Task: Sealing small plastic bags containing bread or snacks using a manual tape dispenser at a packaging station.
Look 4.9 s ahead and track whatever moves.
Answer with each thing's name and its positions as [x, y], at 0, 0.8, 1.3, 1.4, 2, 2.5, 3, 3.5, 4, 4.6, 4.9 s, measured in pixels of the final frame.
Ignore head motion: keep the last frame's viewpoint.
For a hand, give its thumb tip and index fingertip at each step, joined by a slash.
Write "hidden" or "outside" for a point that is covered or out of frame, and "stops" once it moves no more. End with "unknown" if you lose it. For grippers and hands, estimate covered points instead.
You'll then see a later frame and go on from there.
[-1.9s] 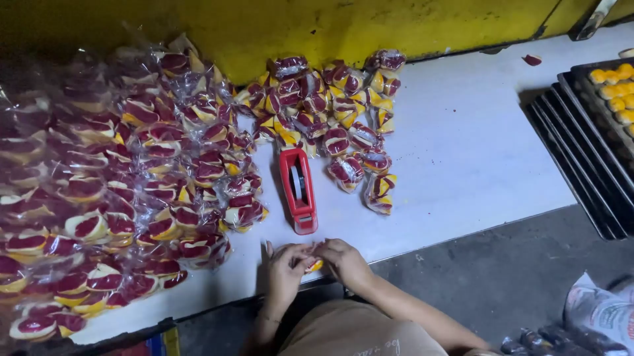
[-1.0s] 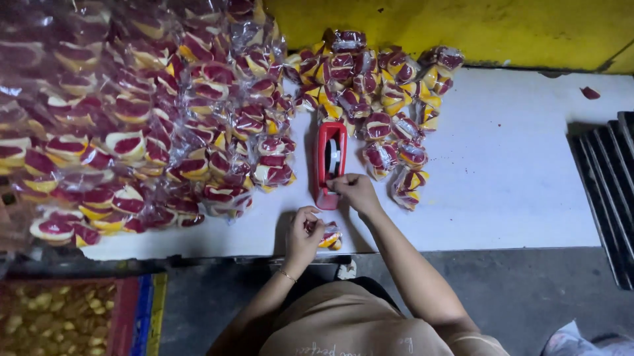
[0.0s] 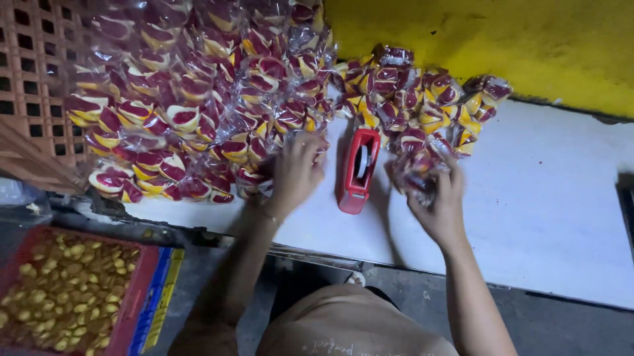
clear bag of red-yellow pastries: [305, 156] [327, 204] [348, 260] [345, 266] [361, 292] [343, 252] [336, 237] [346, 234] [365, 239] [406, 98] [406, 98]
clear bag of red-yellow pastries: [253, 181] [253, 181] [253, 181] [253, 181] [253, 181] [253, 181] [253, 181] [253, 181] [253, 181] [263, 186] [284, 197]
left hand: [322, 157]/[325, 145] [317, 175]/[322, 169] [345, 209]/[341, 198] [361, 247]/[375, 226] [366, 279]/[366, 278] [349, 235]/[353, 230] [343, 221]/[335, 221] [339, 215]/[335, 209] [374, 236]/[374, 234] [268, 175]/[273, 177] [275, 174]/[264, 140]
right hand: [412, 190]/[428, 175] [340, 190]/[367, 177] [358, 244]/[358, 240] [364, 265]/[346, 256] [387, 271]/[375, 256] [354, 238]/[362, 232] [353, 221]/[348, 226] [355, 200]/[357, 202] [374, 220]/[382, 205] [299, 191]/[323, 158] [286, 186]/[285, 185]

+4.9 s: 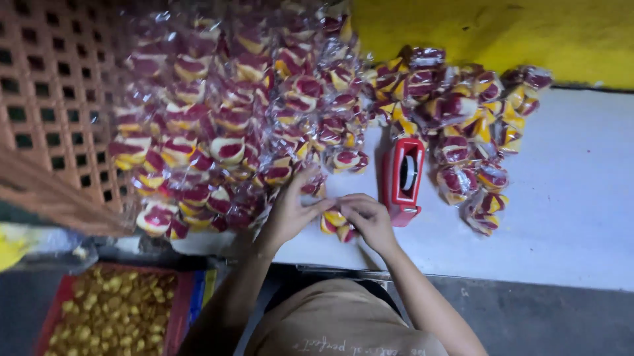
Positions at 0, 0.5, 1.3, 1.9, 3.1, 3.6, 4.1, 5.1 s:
clear bag of red-yellow pastries: [339, 222] [385, 275] [411, 257] [393, 246] [433, 157] stops
clear bag of red-yellow pastries: hidden [283, 172] [283, 172] [283, 172] [340, 192] [404, 283] [424, 298] [398, 247]
left hand: [335, 204]/[320, 170] [396, 261]/[389, 253] [413, 250]/[404, 258] [386, 227]/[379, 229] [337, 177]/[334, 164] [416, 254]/[410, 252] [437, 287]/[434, 285] [399, 230]/[392, 227]
right hand: [342, 212]/[340, 211] [398, 249]/[390, 251] [426, 246]/[421, 251] [419, 221]/[421, 222] [341, 179]/[345, 178] [416, 276]/[411, 269] [448, 268]/[439, 265] [414, 232]/[428, 229]

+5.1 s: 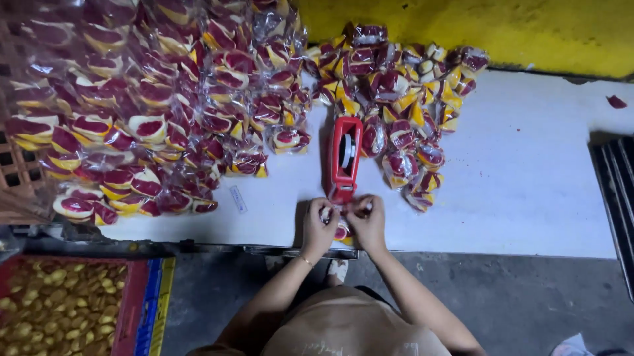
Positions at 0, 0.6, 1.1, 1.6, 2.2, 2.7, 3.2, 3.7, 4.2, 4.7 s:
clear bag of red-yellow pastries: [342, 227] [331, 219] [358, 142] [368, 70] stops
clear bag of red-yellow pastries: hidden hidden hidden [274, 122] [343, 253] [366, 283] [356, 257] [344, 223] [330, 218] [330, 205]
left hand: [336, 210]/[329, 207] [316, 194]/[315, 179] [268, 105]/[261, 73] [269, 80]/[274, 76] [358, 229]/[356, 220] [370, 268]/[367, 269] [356, 241]/[355, 230] [343, 224]/[339, 223] [324, 202]/[320, 199] [327, 201]/[327, 198]
right hand: [350, 211]/[363, 207] [328, 205]/[326, 206] [329, 144]/[341, 139] [275, 108]/[281, 107] [362, 252]/[350, 249] [375, 263]/[363, 262] [366, 249]/[368, 231] [351, 226]/[353, 226] [342, 188]/[346, 188] [338, 183]/[354, 178]

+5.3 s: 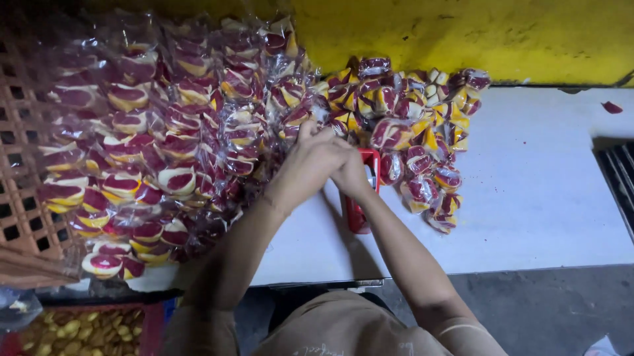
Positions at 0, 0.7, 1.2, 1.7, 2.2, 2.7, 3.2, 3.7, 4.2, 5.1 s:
clear bag of red-yellow pastries: [319, 124] [370, 293] [390, 286] [366, 257] [366, 257] [357, 251] [367, 236] [400, 149] [421, 55] [421, 55]
clear bag of red-yellow pastries: [308, 175] [308, 175] [308, 175] [308, 175] [308, 175] [308, 175] [308, 175] [313, 169] [354, 243] [392, 296]
left hand: [338, 162]/[336, 162] [395, 292]/[386, 279] [415, 289]/[411, 284] [388, 263]/[383, 246] [378, 253]/[374, 255] [357, 239]/[355, 229] [368, 241]/[386, 229] [321, 173]/[321, 157] [341, 218]/[339, 214] [396, 278]/[392, 269]
right hand: [311, 162]/[317, 151] [406, 286]/[394, 285] [431, 262]/[430, 248] [393, 259]/[394, 260] [386, 251]/[384, 258] [364, 216]/[374, 220] [375, 226]/[386, 217] [392, 163]/[422, 130] [366, 242]/[361, 240] [403, 275]/[398, 260]

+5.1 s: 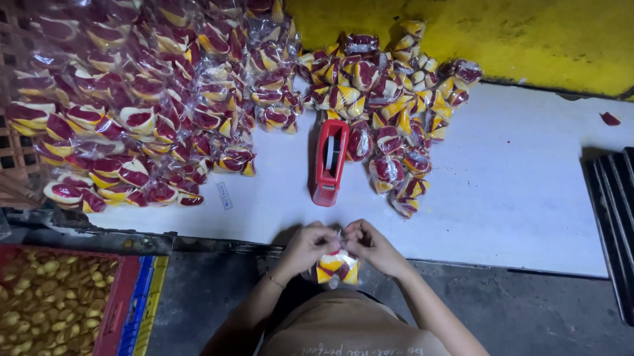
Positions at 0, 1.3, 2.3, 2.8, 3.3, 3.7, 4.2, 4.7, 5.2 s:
clear bag of red-yellow pastries: [337, 267] [321, 224] [371, 117] stops
clear bag of red-yellow pastries: [235, 160] [235, 160] [279, 192] [319, 249] [332, 233] [331, 222] [324, 228] [320, 204] [358, 50]
left hand: [339, 247]/[338, 238] [306, 198]/[300, 196] [257, 163]/[246, 134] [322, 228]/[317, 226] [335, 223]/[328, 210] [331, 216]/[323, 220] [305, 205]/[302, 196] [289, 171]/[292, 161] [227, 101]/[231, 98]
right hand: [347, 245]/[347, 231] [321, 202]/[324, 202] [266, 173]/[268, 170] [328, 220]/[318, 219] [338, 223]/[333, 217] [337, 211]/[343, 223] [333, 203]/[339, 203] [294, 190]/[306, 175] [234, 131]/[241, 98]

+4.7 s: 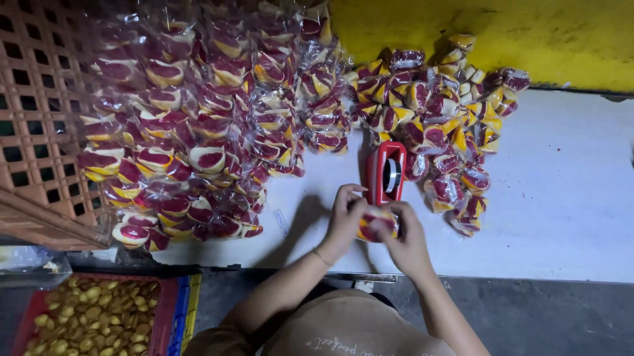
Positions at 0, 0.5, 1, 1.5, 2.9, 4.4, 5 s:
clear bag of red-yellow pastries: [376, 224] [412, 67] stops
clear bag of red-yellow pastries: [274, 150] [278, 146] [319, 171] [408, 241] [387, 247] [448, 204] [488, 74]
left hand: [362, 201]/[363, 190] [292, 131]/[296, 129] [345, 162]/[345, 164] [414, 208]/[396, 196] [389, 251]/[384, 248] [358, 187]/[349, 172] [320, 140]/[324, 140]
right hand: [375, 223]/[384, 207] [309, 166]/[317, 132] [326, 169]/[328, 166] [409, 232]/[415, 225] [396, 252]/[393, 246] [431, 210]/[438, 199] [310, 136]/[312, 137]

